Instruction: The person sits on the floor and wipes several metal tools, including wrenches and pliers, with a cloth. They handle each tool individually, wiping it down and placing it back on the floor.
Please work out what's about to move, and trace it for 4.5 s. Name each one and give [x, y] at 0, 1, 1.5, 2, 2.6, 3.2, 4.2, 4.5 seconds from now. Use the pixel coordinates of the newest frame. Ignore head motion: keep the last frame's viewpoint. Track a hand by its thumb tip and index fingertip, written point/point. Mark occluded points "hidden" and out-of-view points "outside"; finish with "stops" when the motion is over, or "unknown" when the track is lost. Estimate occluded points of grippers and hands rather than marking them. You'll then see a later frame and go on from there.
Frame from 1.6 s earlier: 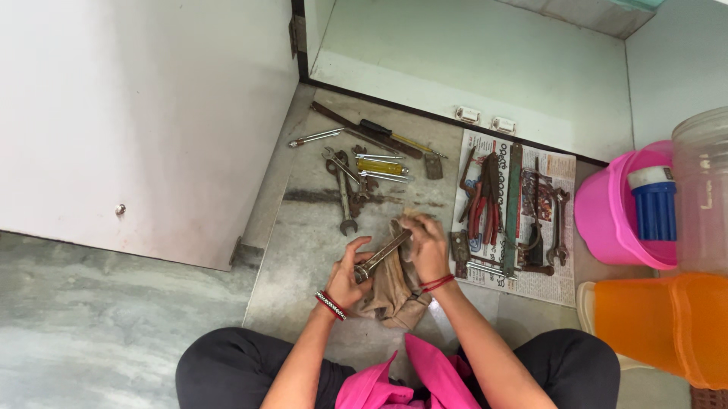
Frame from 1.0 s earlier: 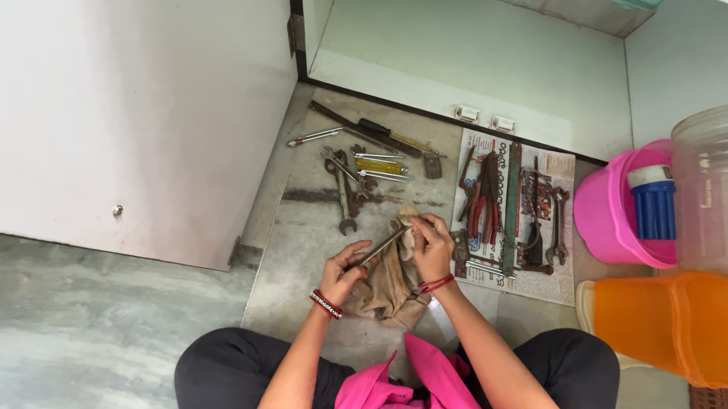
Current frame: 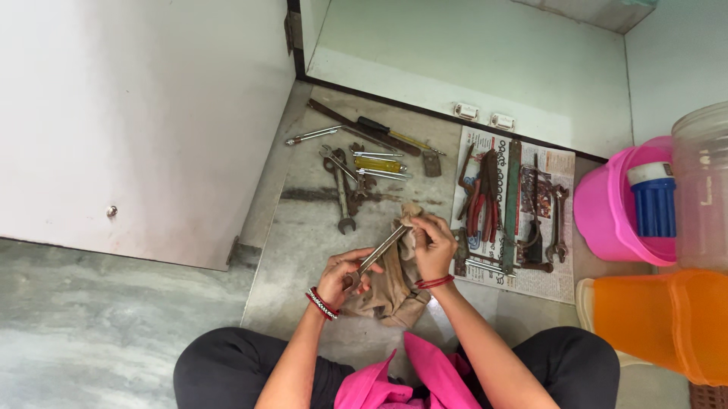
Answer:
steel open-ended wrench: [381, 250] [392, 248] [380, 238] [352, 263] [336, 265] [323, 265] [344, 274] [339, 272]
beige cloth rag: [391, 284] [398, 282] [381, 291] [376, 295] [382, 283] [375, 292] [373, 299] [367, 300]
left hand: [354, 266]/[375, 249] [391, 293]/[381, 239] [391, 295]/[355, 242] [353, 266]/[354, 266] [323, 266]/[325, 258] [314, 275]/[319, 259] [337, 281]/[342, 269] [331, 279]/[337, 267]
right hand: [418, 226]/[414, 218] [412, 226]/[421, 222] [375, 259]/[385, 248] [371, 287]/[372, 273] [413, 240]/[417, 233] [391, 273]/[391, 270] [386, 260]/[388, 251] [379, 266]/[377, 254]

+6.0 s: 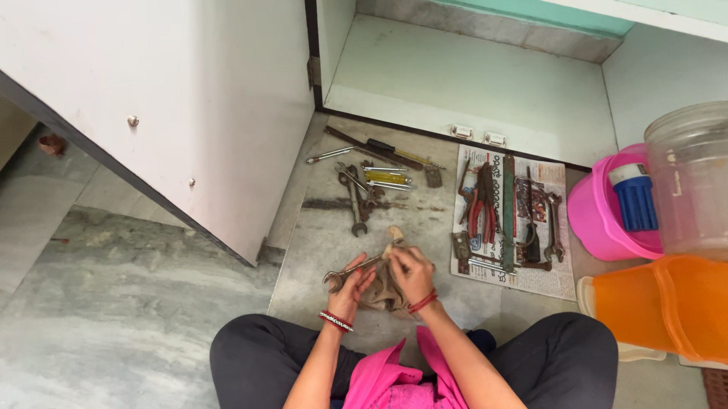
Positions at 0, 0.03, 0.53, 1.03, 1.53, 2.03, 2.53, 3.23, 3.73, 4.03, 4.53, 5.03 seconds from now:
left hand: [359, 270]/[364, 257] [360, 271]/[365, 257] [366, 274]/[372, 263] [357, 269]/[364, 258] [350, 267]/[356, 256] [335, 263]/[350, 253] [337, 263]/[352, 253] [343, 264]/[356, 253] [354, 267]/[366, 259] [350, 265]/[364, 255] [343, 266]/[363, 252] [344, 265]/[365, 252]
right hand: [393, 256]/[394, 249] [397, 253]/[398, 247] [403, 249]/[405, 243] [406, 248]/[408, 242] [397, 258]/[388, 244] [396, 256]/[393, 243] [403, 252]/[402, 240] [401, 255]/[398, 244] [405, 250]/[403, 241] [388, 260]/[386, 251] [385, 263]/[382, 256] [399, 257]/[392, 249]

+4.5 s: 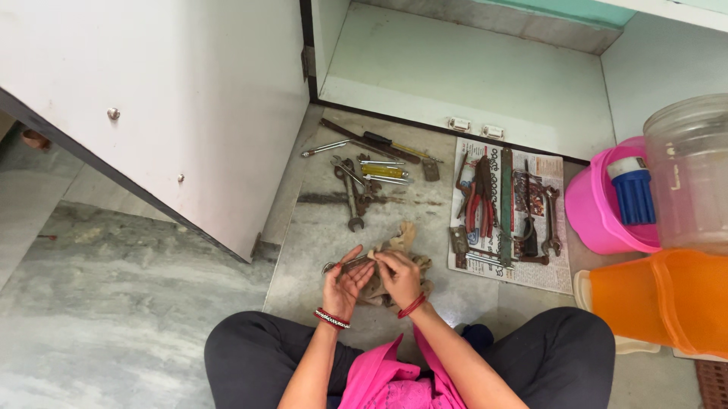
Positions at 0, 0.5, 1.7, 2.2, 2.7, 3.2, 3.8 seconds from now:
steel open-ended wrench: [362, 258] [364, 257] [372, 263] [370, 263] [365, 262] [348, 257] [339, 259]
left hand: [338, 263]/[360, 249] [340, 262]/[361, 249] [368, 275]/[372, 261] [364, 271]/[369, 259] [358, 268]/[355, 263] [332, 261]/[333, 260] [355, 267]/[356, 255]
right hand: [381, 260]/[378, 253] [395, 254]/[388, 246] [398, 248]/[391, 239] [399, 249]/[391, 239] [387, 256]/[381, 246] [389, 255]/[391, 246] [385, 258]/[384, 256]

